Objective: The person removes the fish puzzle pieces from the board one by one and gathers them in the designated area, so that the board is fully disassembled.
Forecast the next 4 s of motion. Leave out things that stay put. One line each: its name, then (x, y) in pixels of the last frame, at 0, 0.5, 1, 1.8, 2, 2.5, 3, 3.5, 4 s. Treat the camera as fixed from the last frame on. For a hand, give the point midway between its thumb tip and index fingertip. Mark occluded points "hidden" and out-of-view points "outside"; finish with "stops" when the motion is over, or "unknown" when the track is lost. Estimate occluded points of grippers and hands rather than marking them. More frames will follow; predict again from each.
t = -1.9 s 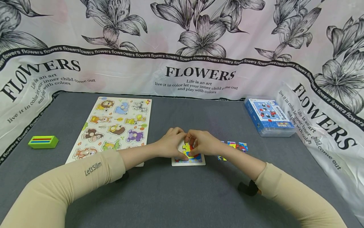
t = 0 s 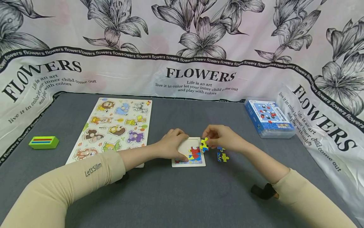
yellow jigsaw piece: (204, 144) (221, 147) (233, 154) (234, 158) stops
right hand: (207, 140) (223, 143) (235, 150) (236, 153) (236, 153) (233, 148) (212, 148) (199, 149) (198, 151)

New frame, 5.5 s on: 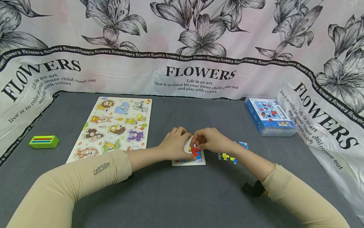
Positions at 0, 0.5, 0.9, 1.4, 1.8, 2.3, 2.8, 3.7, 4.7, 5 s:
red fish-eye jigsaw piece: (195, 148) (205, 145) (220, 142) (234, 145) (243, 150) (247, 157) stops
left hand: (197, 147) (197, 146) (197, 147) (197, 147) (197, 147) (197, 147) (197, 147) (197, 146) (188, 152) (188, 153)
right hand: (197, 147) (206, 142) (222, 140) (236, 141) (244, 147) (248, 154) (248, 154) (219, 143) (186, 152) (185, 155)

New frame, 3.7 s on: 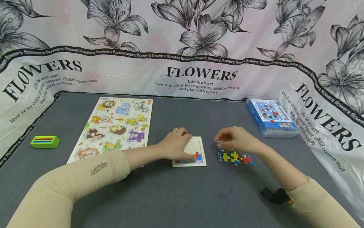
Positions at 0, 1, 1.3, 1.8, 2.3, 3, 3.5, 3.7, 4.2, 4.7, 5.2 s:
light blue corner jigsaw piece: (179, 161) (179, 161) (179, 161) (180, 157) (180, 157) (179, 156) (179, 156) (180, 154) (191, 150) (210, 155) (224, 164)
left hand: (197, 147) (189, 153) (189, 153) (188, 152) (188, 151) (188, 154) (187, 155) (188, 154) (188, 151) stops
right hand: (219, 144) (187, 153) (186, 156) (185, 157) (184, 157) (184, 156) (184, 153) (185, 152) (196, 146) (213, 150) (226, 158)

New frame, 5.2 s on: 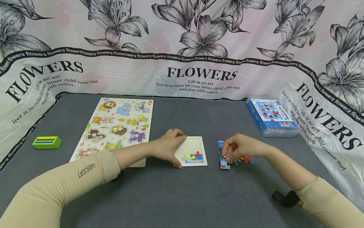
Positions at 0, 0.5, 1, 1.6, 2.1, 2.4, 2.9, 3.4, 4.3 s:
right hand: (227, 158) (228, 162) (227, 162) (215, 155) (200, 155) (194, 156) (192, 158) stops

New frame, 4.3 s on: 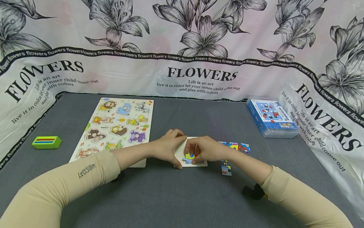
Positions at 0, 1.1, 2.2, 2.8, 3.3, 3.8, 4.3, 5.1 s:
blue and yellow edge jigsaw piece: (189, 157) (207, 153) (239, 165) (240, 170) stops
right hand: (192, 159) (209, 149) (240, 161) (241, 166) (242, 166) (232, 155) (212, 153) (201, 158)

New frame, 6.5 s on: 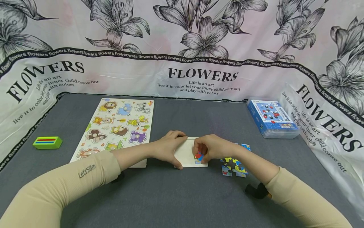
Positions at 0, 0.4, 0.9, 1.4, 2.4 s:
red and blue corner jigsaw piece: (199, 158) (200, 158) (212, 152) (228, 152) hidden
right hand: (202, 159) (202, 155) (213, 149) (229, 149) unknown

